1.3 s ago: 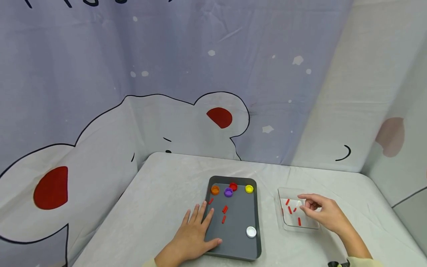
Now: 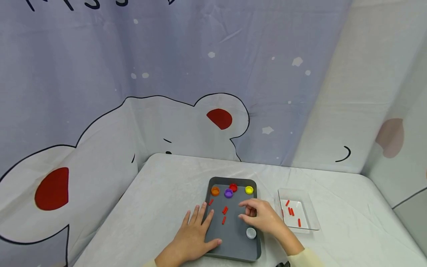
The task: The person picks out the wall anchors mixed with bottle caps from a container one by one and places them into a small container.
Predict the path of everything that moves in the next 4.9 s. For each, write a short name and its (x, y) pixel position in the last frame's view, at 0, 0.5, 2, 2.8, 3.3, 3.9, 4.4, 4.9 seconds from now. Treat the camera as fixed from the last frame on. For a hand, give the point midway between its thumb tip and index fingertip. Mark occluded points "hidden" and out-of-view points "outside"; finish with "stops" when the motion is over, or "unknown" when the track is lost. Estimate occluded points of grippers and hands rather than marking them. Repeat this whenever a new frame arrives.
red wall anchor: (223, 220) (223, 220) (224, 220) (224, 219) (225, 219) (241, 211) (268, 206) (292, 203)
right hand: (237, 210) (226, 217) (221, 221) (221, 221) (223, 221) (238, 212) (265, 208) (289, 205)

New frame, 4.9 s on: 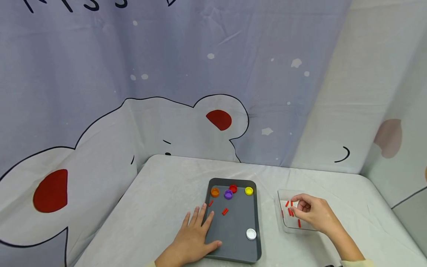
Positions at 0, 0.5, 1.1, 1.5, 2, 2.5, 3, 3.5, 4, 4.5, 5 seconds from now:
red wall anchor: (292, 204) (287, 220) stops
red wall anchor: (225, 212) (225, 212) (225, 212) (225, 212) (225, 212) (225, 212) (226, 211) (230, 209) (247, 202) (273, 202) (295, 201)
right hand: (289, 205) (284, 205) (246, 205) (231, 208) (225, 211) (223, 213) (223, 212) (228, 210) (244, 204) (269, 203) (291, 203)

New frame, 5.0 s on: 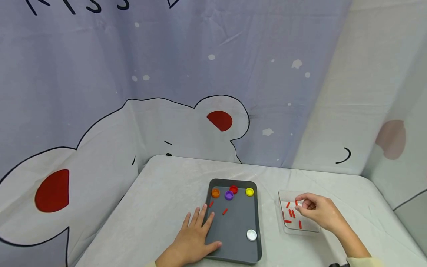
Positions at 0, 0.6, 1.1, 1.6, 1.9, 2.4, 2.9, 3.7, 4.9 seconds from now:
red wall anchor: (296, 202) (297, 209) (299, 214) stops
red wall anchor: (225, 211) (225, 211) (225, 211) (225, 211) (225, 211) (225, 211) (224, 212) (226, 211) (285, 202)
right hand: (292, 204) (289, 203) (254, 202) (231, 207) (225, 211) (224, 213) (221, 213) (225, 212) (281, 202)

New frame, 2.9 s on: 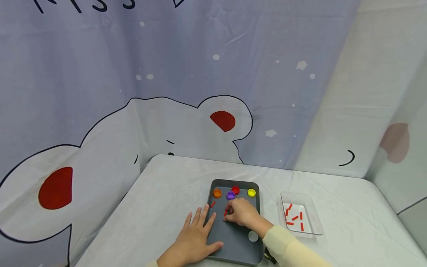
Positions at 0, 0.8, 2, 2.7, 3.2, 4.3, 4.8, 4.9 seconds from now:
red wall anchor: (226, 212) (227, 211) (288, 204) (304, 227) stops
right hand: (222, 214) (227, 213) (284, 204) (295, 205) (265, 200) (220, 201) (214, 202) (214, 203)

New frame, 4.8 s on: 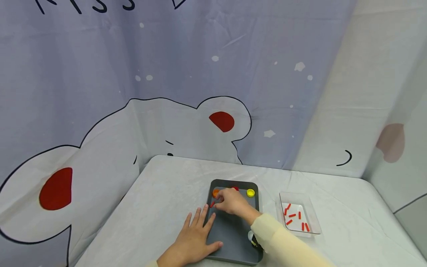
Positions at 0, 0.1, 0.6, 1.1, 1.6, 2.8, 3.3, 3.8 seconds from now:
red wall anchor: (212, 204) (212, 204) (212, 204) (213, 203) hidden (217, 199) (235, 189) (272, 193)
right hand: (214, 202) (213, 203) (212, 206) (210, 206) (211, 205) (215, 202) (234, 191) (270, 193)

